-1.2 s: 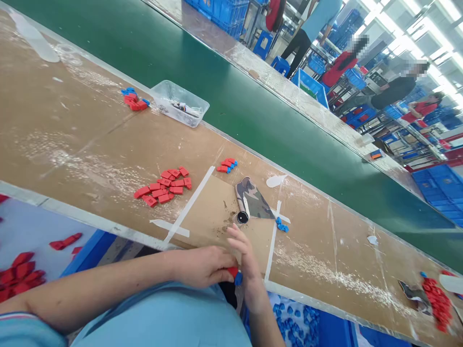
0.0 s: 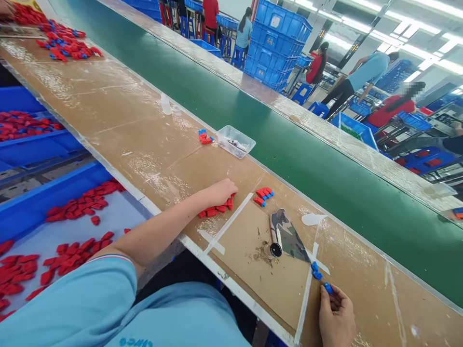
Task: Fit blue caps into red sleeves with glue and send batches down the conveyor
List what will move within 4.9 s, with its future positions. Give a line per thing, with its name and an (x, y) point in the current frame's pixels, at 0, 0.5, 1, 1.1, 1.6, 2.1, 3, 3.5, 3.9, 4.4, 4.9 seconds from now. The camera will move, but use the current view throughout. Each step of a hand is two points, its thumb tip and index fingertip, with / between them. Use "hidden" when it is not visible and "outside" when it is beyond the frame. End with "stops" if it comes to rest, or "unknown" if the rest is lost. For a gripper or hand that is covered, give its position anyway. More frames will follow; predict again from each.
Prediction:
red sleeve: hidden (245, 221) (254, 249) (255, 248) (254, 248) (256, 254) (253, 261) (254, 263) (255, 260) (257, 256) (250, 193)
blue cap: (328, 288) (311, 273) (282, 253) (281, 252) (282, 252) (280, 258) (260, 267) (261, 269) (262, 266) (265, 263) (253, 195)
left hand: (229, 195)/(232, 200) (244, 224)/(251, 224) (254, 256)/(261, 252) (254, 256)/(262, 250) (253, 256)/(262, 250) (254, 260)/(261, 255) (256, 266)/(258, 267) (257, 268)/(259, 271) (262, 303)/(260, 313) (261, 262)/(261, 265) (248, 195)/(250, 195)
right hand: (322, 285)/(327, 288) (307, 278)/(312, 269) (285, 259)/(281, 249) (285, 258)/(280, 247) (285, 257)/(281, 246) (283, 266)/(280, 254) (261, 273)/(260, 265) (261, 276)/(260, 269) (261, 291)/(253, 259) (306, 280)/(300, 265) (314, 272)/(317, 278)

